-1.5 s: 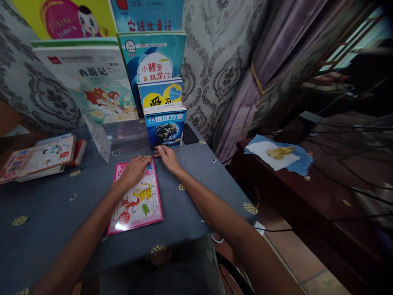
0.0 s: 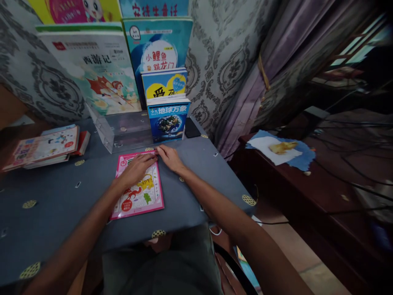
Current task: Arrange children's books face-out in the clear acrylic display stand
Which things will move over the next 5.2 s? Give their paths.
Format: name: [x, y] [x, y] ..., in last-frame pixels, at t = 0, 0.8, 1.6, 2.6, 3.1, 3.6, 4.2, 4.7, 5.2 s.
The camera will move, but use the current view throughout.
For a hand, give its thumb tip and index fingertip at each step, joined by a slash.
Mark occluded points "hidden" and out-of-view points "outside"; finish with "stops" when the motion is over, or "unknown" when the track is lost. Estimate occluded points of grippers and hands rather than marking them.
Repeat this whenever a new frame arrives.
left hand: [145, 167]/[159, 162] [145, 175]/[159, 175] [146, 196]/[163, 196] [150, 227]/[161, 211] [115, 231]/[129, 211] [102, 235]/[114, 214] [104, 227]/[114, 216] [115, 196]/[118, 186] [130, 186]/[129, 174]
right hand: [156, 148]/[155, 155] [155, 154]/[154, 160] [154, 161]/[150, 160] [152, 192]/[147, 178] [156, 207]/[151, 189] [103, 262]/[105, 219] [154, 240]/[150, 210] [132, 273]/[128, 231] [112, 251]/[112, 237]

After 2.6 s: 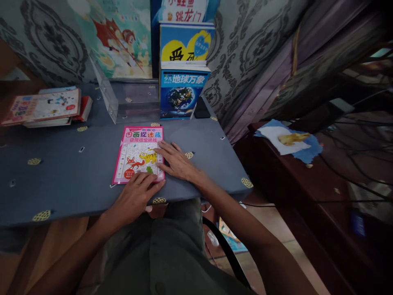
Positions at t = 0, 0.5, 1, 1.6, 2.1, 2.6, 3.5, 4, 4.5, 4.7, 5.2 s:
pink picture puzzle book: [141, 154] [141, 154] [141, 154] [141, 153] [145, 153] [144, 157] [143, 159] [142, 157] [141, 157] [140, 157] [142, 122]
left hand: [152, 193]/[164, 182] [120, 193]/[134, 178] [108, 195]/[120, 178] [109, 188]/[119, 181] [121, 163]/[123, 155] [134, 156]/[133, 145] [138, 144]/[136, 139] [148, 132]/[143, 140] [148, 131]/[142, 139] [145, 132]/[140, 139] [139, 102]/[129, 117]
right hand: [156, 164]/[152, 151] [159, 178]/[156, 162] [109, 216]/[111, 182] [156, 204]/[154, 179] [135, 226]/[133, 194] [118, 208]/[118, 197] [144, 197]/[142, 178] [143, 202]/[138, 185] [143, 198]/[138, 185] [144, 198]/[138, 186] [139, 159]/[134, 149]

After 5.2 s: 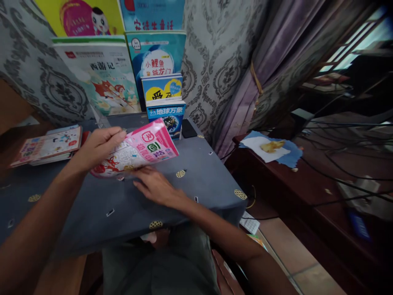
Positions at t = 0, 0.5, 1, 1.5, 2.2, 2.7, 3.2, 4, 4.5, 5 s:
pink picture puzzle book: [132, 151] [144, 174] [145, 181] [142, 182] [144, 182] [144, 182] [144, 182] [144, 182] [142, 178] [143, 175]
left hand: [127, 136]/[120, 148] [145, 189]/[140, 194] [148, 196]/[145, 196] [129, 175]/[131, 172] [129, 176]/[133, 169] [130, 177]/[134, 172] [136, 183]/[142, 177] [147, 203]/[149, 191] [144, 197]/[146, 192] unknown

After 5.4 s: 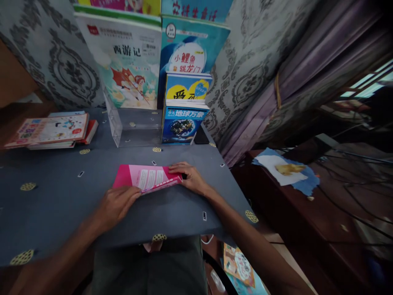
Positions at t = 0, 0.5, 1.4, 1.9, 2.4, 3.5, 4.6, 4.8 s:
pink picture puzzle book: [147, 178] [130, 173] [123, 164] [122, 158] [125, 155] [124, 158] stops
left hand: [137, 194]/[141, 195] [107, 176]/[103, 194] [120, 172]/[117, 162] [118, 163]/[118, 152] [115, 161]/[118, 153] stops
right hand: [170, 180]/[167, 174] [160, 171]/[158, 164] [144, 170]/[147, 164] [144, 171]/[144, 165] [144, 170]/[145, 165] [145, 172]/[146, 168] stops

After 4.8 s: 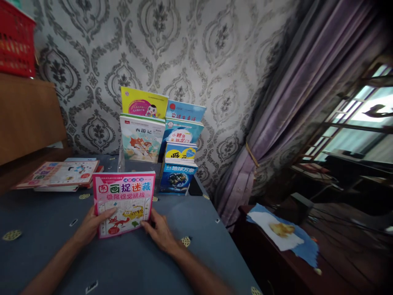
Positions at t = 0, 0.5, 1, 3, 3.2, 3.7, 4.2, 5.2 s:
pink picture puzzle book: [125, 206] [125, 206] [125, 206] [64, 110] [64, 89] [78, 42] [122, 62] [139, 96]
left hand: [118, 207]/[118, 201] [118, 207]/[118, 203] [119, 206]/[117, 202] [65, 115]/[48, 101] [62, 93]/[48, 83] [77, 51]/[65, 47] [118, 68]/[108, 61] [132, 94]/[131, 91]
right hand: [140, 223]/[141, 215] [142, 223]/[141, 214] [143, 222]/[142, 215] [186, 215]/[145, 210] [160, 132]/[152, 121] [160, 129]/[152, 122] [162, 127]/[155, 118] [159, 130]/[161, 116]

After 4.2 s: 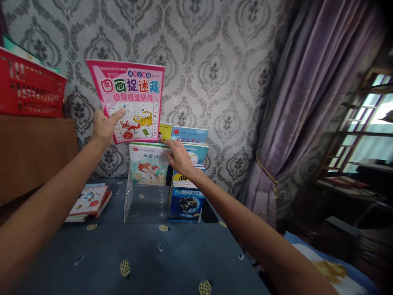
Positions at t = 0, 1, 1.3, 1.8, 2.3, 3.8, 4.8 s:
pink picture puzzle book: [132, 105] [146, 127] [146, 135] [148, 139] [153, 141] [147, 141] hidden
left hand: [129, 110]/[121, 104] [140, 127]/[139, 123] [141, 132]/[141, 131] [136, 136]/[145, 138] [135, 142]/[145, 144] [129, 140]/[133, 136] [139, 150]/[137, 146]
right hand: [168, 152]/[161, 144] [165, 155]/[166, 142] [165, 160]/[164, 151] [164, 165]/[165, 161] [168, 151]/[171, 132] [165, 144]/[159, 142] [162, 144]/[157, 141]

